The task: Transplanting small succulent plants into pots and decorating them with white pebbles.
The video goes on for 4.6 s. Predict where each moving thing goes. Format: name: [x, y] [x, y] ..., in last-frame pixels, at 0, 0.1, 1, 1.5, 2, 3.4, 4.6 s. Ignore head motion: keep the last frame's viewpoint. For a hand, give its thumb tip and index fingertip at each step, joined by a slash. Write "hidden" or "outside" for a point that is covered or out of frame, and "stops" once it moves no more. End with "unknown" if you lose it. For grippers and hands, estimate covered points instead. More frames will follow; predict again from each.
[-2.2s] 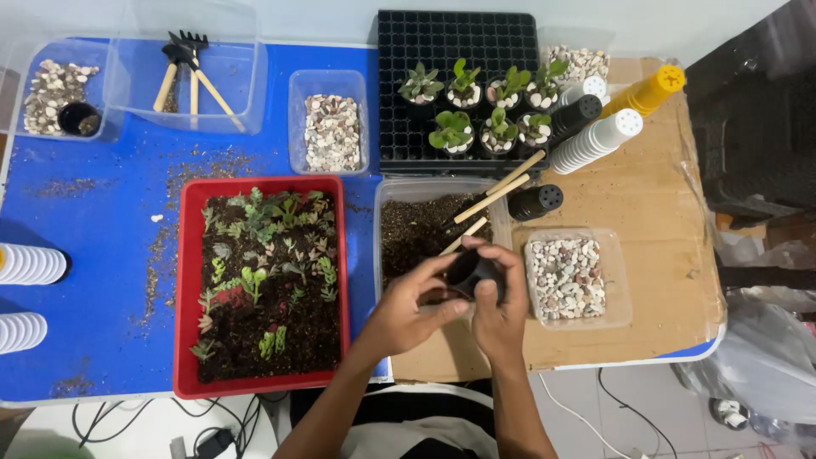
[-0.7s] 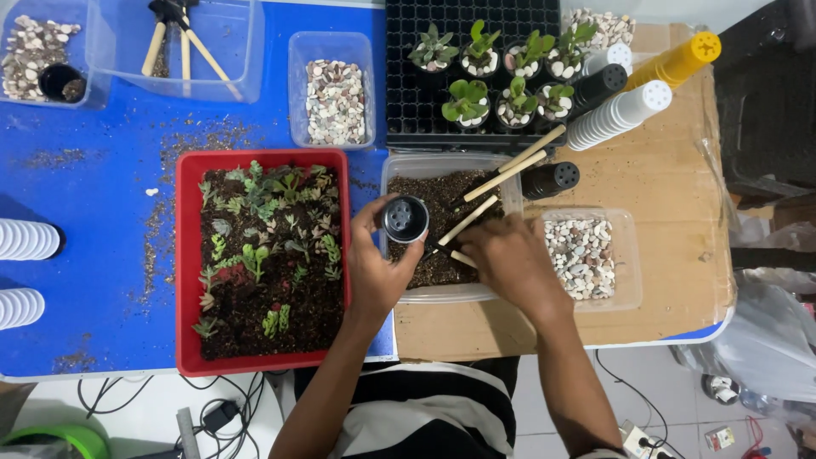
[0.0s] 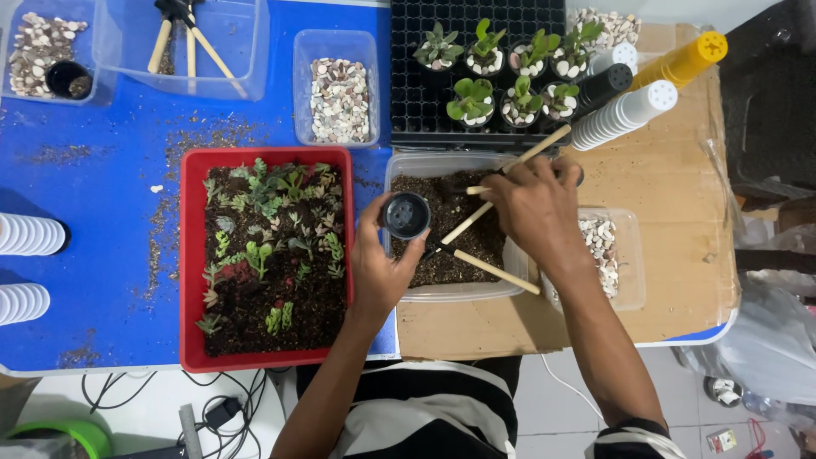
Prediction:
small black plastic pot: [405, 215] [405, 215] [404, 215] [403, 214] [405, 214] [413, 220] [416, 191]
mini garden tool with wooden handle: [486, 189] [497, 189] [445, 197] [486, 182] [435, 184] [479, 220] [465, 209]
left hand: [424, 231]/[384, 197] [424, 231]/[384, 198] [425, 231]/[386, 196] [424, 230]/[386, 197] [424, 229]/[387, 196] [428, 232]/[397, 201] [427, 215]/[407, 172]
right hand: [481, 193]/[488, 186] [498, 190]/[504, 184] [450, 199]/[445, 197] [490, 183]/[488, 180] [443, 183]/[438, 183] [492, 234]/[487, 230] [476, 209]/[475, 211]

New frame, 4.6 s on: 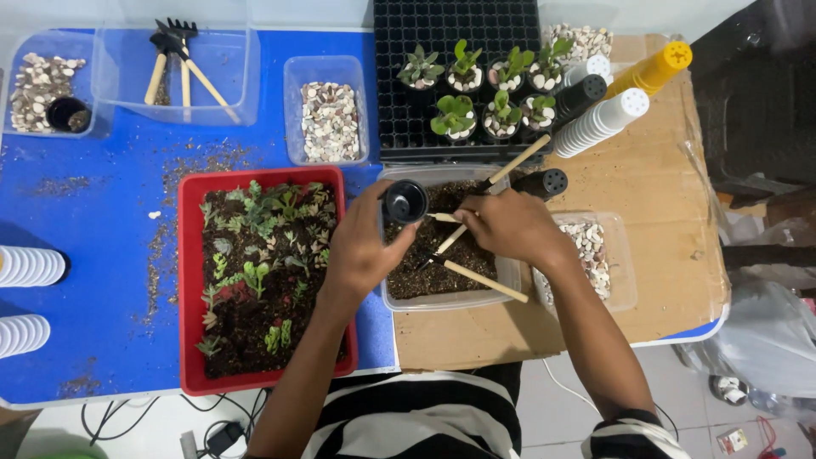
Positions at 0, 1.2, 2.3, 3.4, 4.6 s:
small black plastic pot: [404, 203] [411, 200] [405, 214] [402, 211] [435, 221]
mini garden tool with wooden handle: [453, 218] [463, 191] stops
narrow mini trowel with wooden handle: [467, 273] [467, 273] [488, 211] [445, 227] [484, 210]
left hand: [416, 225]/[394, 185] [418, 220]/[408, 180] [416, 232]/[400, 194] [408, 226]/[395, 192] [446, 240]/[427, 204]
right hand: [463, 217]/[463, 220] [469, 218]/[475, 211] [480, 209]/[491, 207] [436, 230]/[443, 229] [477, 212]/[490, 206]

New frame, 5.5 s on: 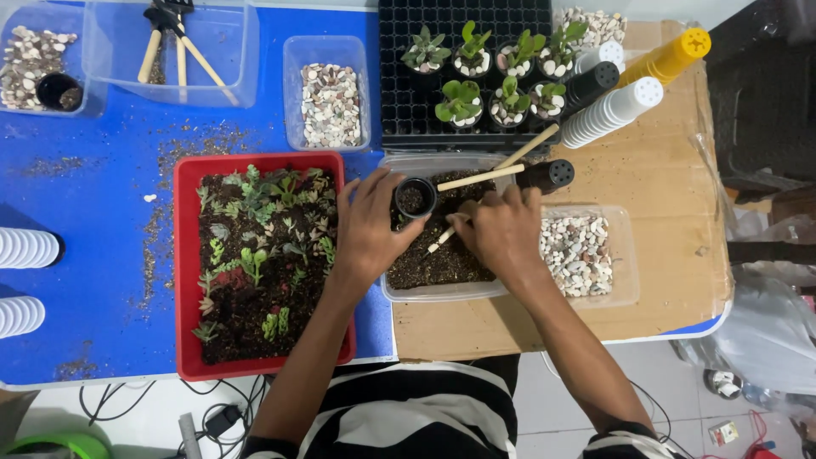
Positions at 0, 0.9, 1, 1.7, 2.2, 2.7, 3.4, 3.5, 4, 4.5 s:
small black plastic pot: [413, 198] [414, 199] [413, 199] [420, 211] [414, 200] [414, 200] [414, 202] [415, 202] [425, 212] [419, 205]
narrow mini trowel with wooden handle: [460, 218] [451, 237] [453, 236] [488, 194] [509, 192] [456, 230] [456, 238] [465, 237] [499, 198] [513, 191]
left hand: [424, 214]/[402, 178] [427, 217]/[403, 182] [426, 217]/[403, 184] [432, 232]/[412, 194] [431, 222]/[402, 185] [429, 221]/[402, 185] [428, 222]/[404, 184] [428, 222]/[405, 184] [432, 235]/[418, 195] [430, 228]/[408, 188]
right hand: [453, 217]/[469, 214] [439, 249]/[441, 245] [441, 246]/[443, 241] [474, 194]/[487, 189] [503, 194]/[516, 188] [441, 236]/[460, 231] [439, 249]/[448, 244] [444, 248]/[451, 244] [485, 200]/[498, 196] [504, 195]/[509, 188]

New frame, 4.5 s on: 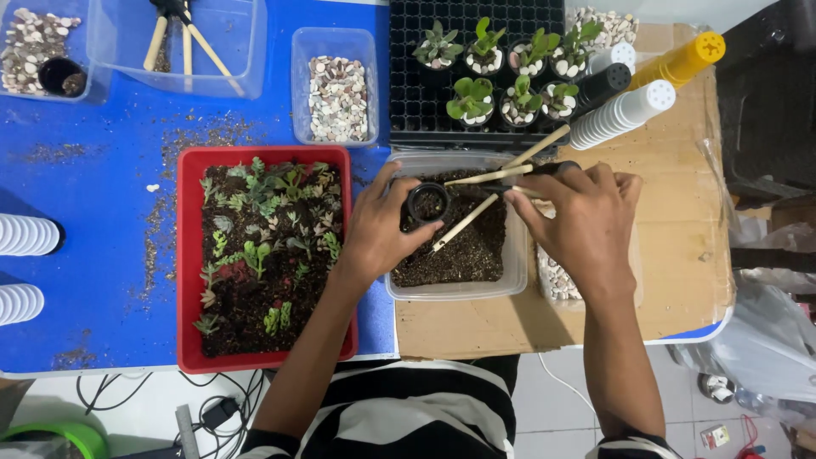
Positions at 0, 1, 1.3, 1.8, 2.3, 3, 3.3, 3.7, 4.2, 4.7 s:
narrow mini trowel with wooden handle: [524, 191] [452, 232] [476, 230] [501, 192] [519, 196] [535, 243] [511, 254] [494, 259] [504, 262] [520, 269]
left hand: [437, 226]/[417, 185] [433, 221]/[414, 182] [432, 223]/[416, 184] [437, 230]/[418, 192] [436, 227]/[425, 185] [438, 221]/[429, 207] [438, 220]/[428, 204] [437, 218]/[424, 207] [432, 222]/[423, 209] [443, 221]/[436, 186]
right hand: [515, 194]/[520, 187] [436, 242]/[448, 233] [457, 243]/[462, 237] [486, 195]/[499, 189] [509, 199]/[520, 191] [526, 247]/[534, 243] [507, 262]/[505, 247] [497, 269]/[493, 248] [410, 242]/[412, 223] [280, 205]/[273, 184]

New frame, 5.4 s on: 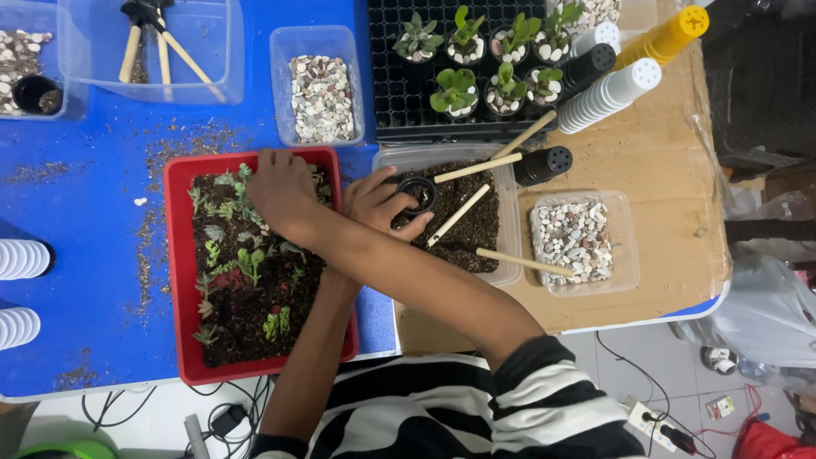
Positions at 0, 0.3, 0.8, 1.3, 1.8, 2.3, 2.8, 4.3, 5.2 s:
small succulent with round green leaves: hidden hidden hidden [279, 165] [334, 136] [434, 185] [429, 188] [427, 195] [423, 196]
left hand: [429, 215]/[411, 211] [429, 217]/[419, 199] [429, 221]/[412, 173] [427, 216]/[399, 164] [429, 217]/[408, 185] [426, 223]/[407, 178] [424, 221]/[419, 169] [429, 221]/[419, 181] [426, 220]/[413, 181]
right hand: [267, 172]/[277, 178] [268, 182]/[270, 190] [285, 199]/[277, 190] [270, 178]/[262, 178] [330, 166]/[322, 155] [438, 209]/[430, 202] [436, 214]/[426, 210] [480, 263]/[477, 249] [521, 268]/[525, 252]

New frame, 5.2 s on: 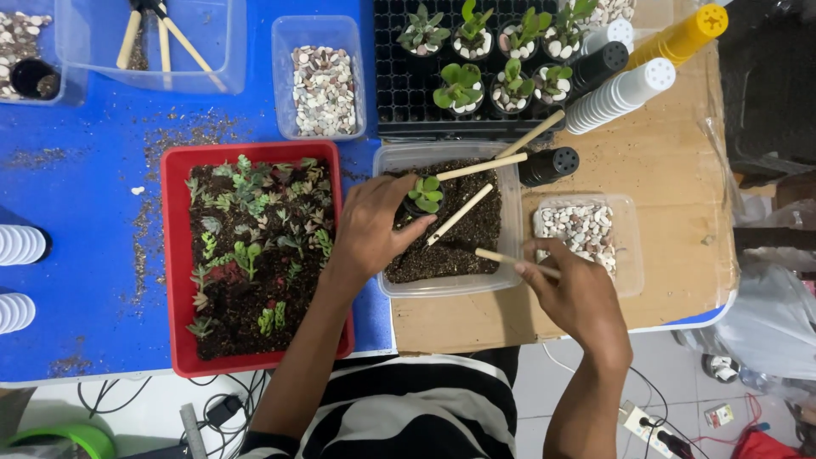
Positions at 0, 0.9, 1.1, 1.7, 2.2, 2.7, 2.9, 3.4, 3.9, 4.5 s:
narrow mini trowel with wooden handle: [498, 258] [504, 222] [500, 209] [478, 221] stops
mini shovel with black blade and wooden handle: [440, 232] [440, 232] [440, 232] [440, 232] [441, 230] [473, 218] [500, 207] [508, 115] [347, 95] [356, 102]
right hand: [524, 271]/[529, 255] [556, 209]/[552, 182] [546, 206]/[544, 188] [528, 209]/[532, 189] [455, 230]/[447, 219] [498, 216]/[493, 215] [529, 205]/[521, 211] [534, 122]/[538, 102] [377, 85]/[358, 80] [381, 82]/[361, 77]

